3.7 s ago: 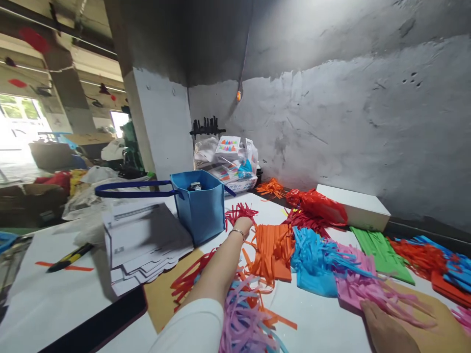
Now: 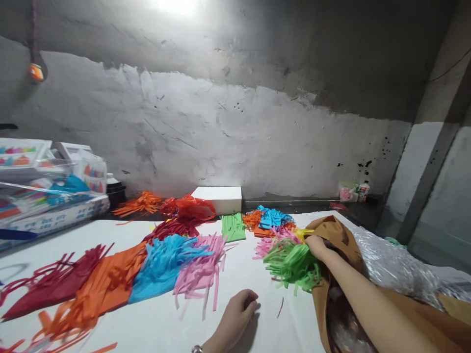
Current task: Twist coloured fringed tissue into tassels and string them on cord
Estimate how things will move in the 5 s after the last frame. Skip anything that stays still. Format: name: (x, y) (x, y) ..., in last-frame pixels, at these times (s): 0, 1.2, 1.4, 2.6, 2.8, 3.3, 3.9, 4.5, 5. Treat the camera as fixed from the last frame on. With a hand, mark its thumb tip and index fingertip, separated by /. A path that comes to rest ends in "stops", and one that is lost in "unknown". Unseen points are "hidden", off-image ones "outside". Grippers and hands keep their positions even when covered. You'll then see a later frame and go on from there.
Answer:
folded green fringed tissue stack: hidden outside outside outside outside outside (197, 302) (253, 267) (253, 267)
left hand: (258, 302)/(258, 303) outside outside outside outside outside (149, 298)/(146, 307) (297, 345)/(285, 282) outside

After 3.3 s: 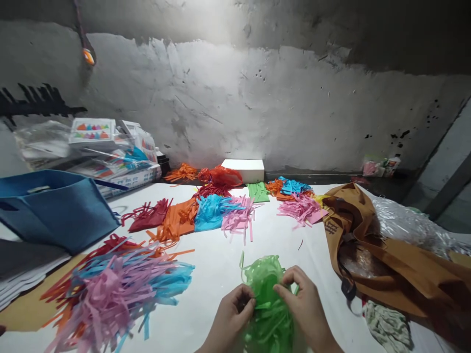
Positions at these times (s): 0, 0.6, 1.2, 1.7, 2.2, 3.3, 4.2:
folded green fringed tissue stack: (267, 302) (238, 232) (277, 216) stops
green fringed tissue sheet: hidden (339, 277) (312, 279) (292, 310) (295, 275) (263, 331) (266, 338)
left hand: (259, 296)/(255, 304) (214, 218)/(212, 224) (312, 252)/(305, 221) (273, 288)/(285, 272) (265, 300)/(274, 277) outside outside
right hand: (279, 285)/(285, 290) (369, 273)/(362, 269) (338, 278)/(324, 270) (318, 296)/(294, 276) (341, 273)/(312, 250) outside outside

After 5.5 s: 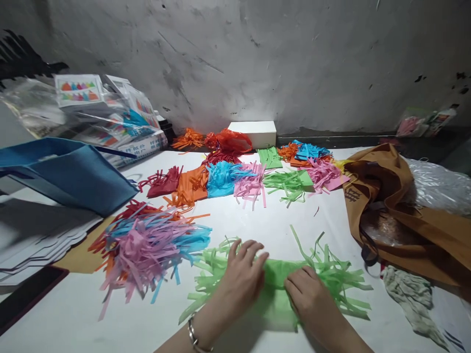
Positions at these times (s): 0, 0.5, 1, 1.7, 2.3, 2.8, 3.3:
green fringed tissue sheet: (275, 276) (275, 279) (270, 280) (273, 287) (269, 287) (270, 290) (276, 289)
left hand: (260, 271)/(268, 260) (262, 285)/(260, 294) (258, 274)/(258, 281) (263, 287)/(260, 296) (262, 284)/(262, 290) (263, 286)/(263, 294) (264, 285)/(264, 288)
right hand: (292, 285)/(285, 294) (289, 283)/(286, 292) (284, 279)/(280, 289) (289, 283)/(285, 292) (278, 284)/(279, 297) (282, 284)/(280, 298) (287, 282)/(285, 290)

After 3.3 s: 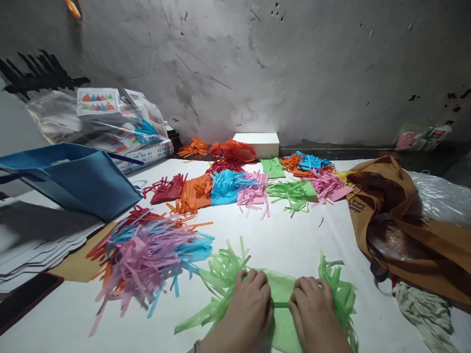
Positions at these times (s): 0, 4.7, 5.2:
green fringed tissue sheet: (281, 305) (284, 302) (285, 314)
left hand: (268, 300)/(269, 304) (270, 319)/(278, 320) (269, 324)/(280, 326)

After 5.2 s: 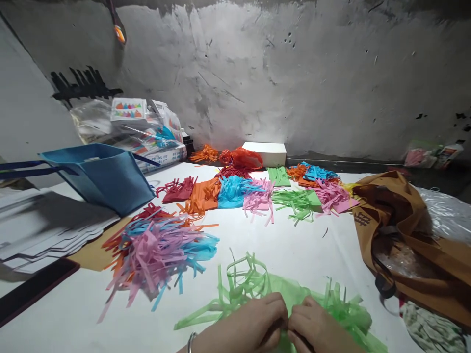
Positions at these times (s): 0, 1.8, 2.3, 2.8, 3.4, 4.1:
green fringed tissue sheet: (286, 326) (203, 239) stops
green fringed tissue sheet: (291, 300) (279, 305) (281, 308) (282, 317) (277, 311) (279, 313)
left hand: (270, 329)/(281, 332) (272, 347)/(287, 323) (266, 333)/(271, 320) (259, 323)/(262, 323) (264, 313)/(268, 297) (262, 301)/(258, 310)

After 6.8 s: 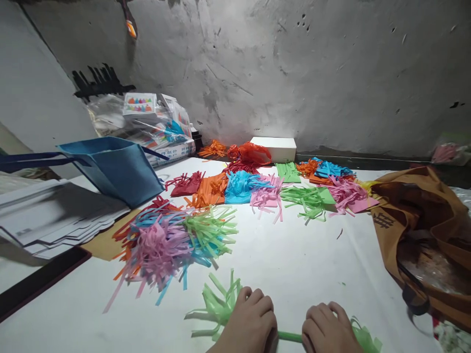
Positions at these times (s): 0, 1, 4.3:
green fringed tissue sheet: (290, 336) (288, 336) (355, 306)
left hand: (274, 324)/(271, 331) (271, 335)/(278, 333) (353, 295)/(337, 298)

